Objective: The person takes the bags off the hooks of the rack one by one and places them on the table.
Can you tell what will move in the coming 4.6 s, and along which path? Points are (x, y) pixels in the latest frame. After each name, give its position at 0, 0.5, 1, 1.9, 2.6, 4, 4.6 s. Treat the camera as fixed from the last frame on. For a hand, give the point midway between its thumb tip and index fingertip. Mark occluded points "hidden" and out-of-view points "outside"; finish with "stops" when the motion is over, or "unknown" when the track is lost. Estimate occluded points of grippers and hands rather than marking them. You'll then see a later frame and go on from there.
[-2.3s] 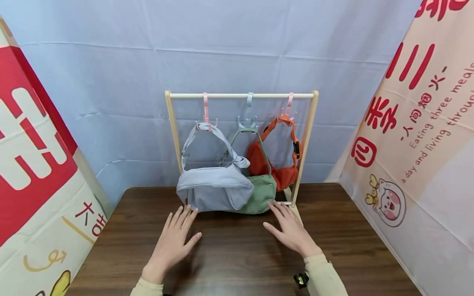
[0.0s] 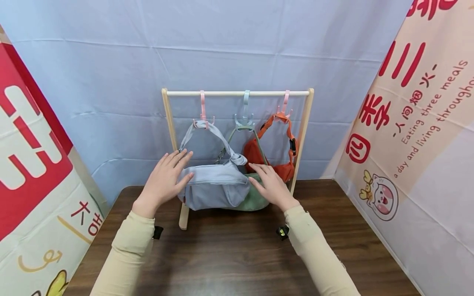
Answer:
left hand: (198, 164) (198, 154) (197, 144) (198, 129) (201, 114) (209, 101) (209, 101)
right hand: (254, 173) (252, 166) (248, 161) (242, 154) (238, 151) (230, 147) (231, 147)

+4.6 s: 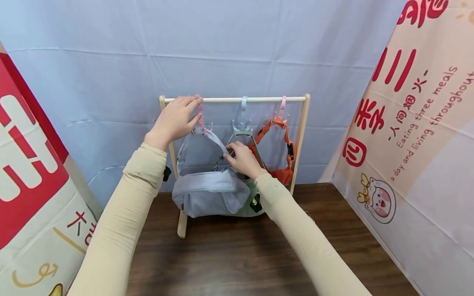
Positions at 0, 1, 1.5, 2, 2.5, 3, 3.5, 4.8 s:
light blue shoulder bag: (210, 192) (212, 190) (214, 188) (217, 185) (219, 183) (221, 179) (221, 175) (222, 171)
right hand: (229, 152) (230, 149) (230, 145) (230, 141) (230, 135) (230, 130) (229, 125) (230, 119)

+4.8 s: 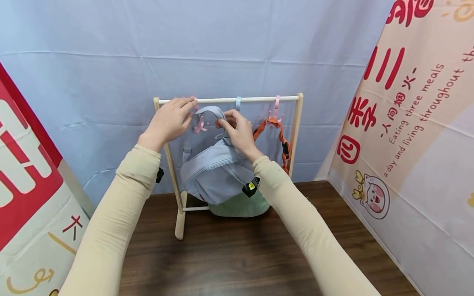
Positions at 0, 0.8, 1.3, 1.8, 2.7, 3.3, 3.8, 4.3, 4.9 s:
light blue shoulder bag: (217, 172) (215, 172) (217, 174) (220, 179) (226, 188) (229, 192) (231, 195) stops
left hand: (201, 109) (200, 109) (200, 108) (200, 108) (201, 111) (211, 134) (217, 149) (210, 157) (208, 158)
right hand: (224, 120) (226, 118) (229, 121) (232, 124) (239, 134) (244, 138) (249, 140) (254, 143) (264, 145)

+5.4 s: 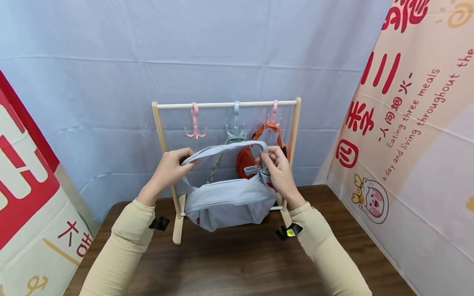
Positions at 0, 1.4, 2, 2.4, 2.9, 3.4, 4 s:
light blue shoulder bag: (229, 203) (221, 206) (217, 204) (214, 209) (213, 208) (213, 218) (208, 222)
left hand: (202, 163) (192, 165) (188, 165) (185, 167) (184, 166) (184, 171) (178, 177)
right hand: (267, 154) (264, 166) (263, 167) (260, 170) (258, 172) (258, 174) (252, 178)

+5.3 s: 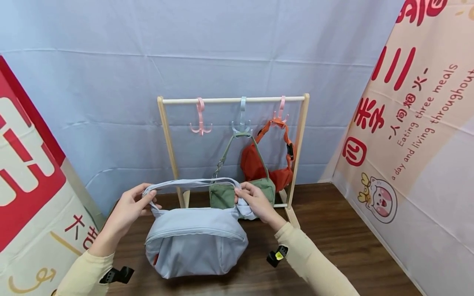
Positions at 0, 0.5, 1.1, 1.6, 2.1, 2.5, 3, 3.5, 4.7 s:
light blue shoulder bag: (196, 238) (190, 247) (183, 255) (177, 260) (173, 263) (172, 263) (171, 266) (169, 269) (168, 272)
left hand: (164, 192) (159, 199) (153, 207) (151, 212) (149, 217) (149, 220) (150, 224) (149, 231) (144, 244)
right hand: (241, 191) (235, 198) (228, 207) (222, 214) (218, 218) (218, 221) (215, 223) (213, 231) (209, 237)

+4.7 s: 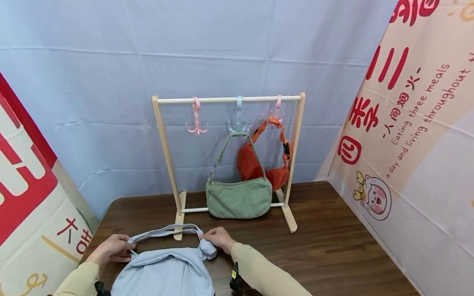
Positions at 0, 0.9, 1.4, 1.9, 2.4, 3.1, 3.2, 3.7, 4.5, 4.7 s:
left hand: (140, 246) (139, 246) (140, 245) (140, 228) (146, 209) (157, 189) (159, 187) (170, 176) (182, 163) (187, 159)
right hand: (206, 238) (208, 238) (211, 238) (215, 233) (223, 226) (238, 207) (241, 205) (257, 187) (270, 164) (271, 158)

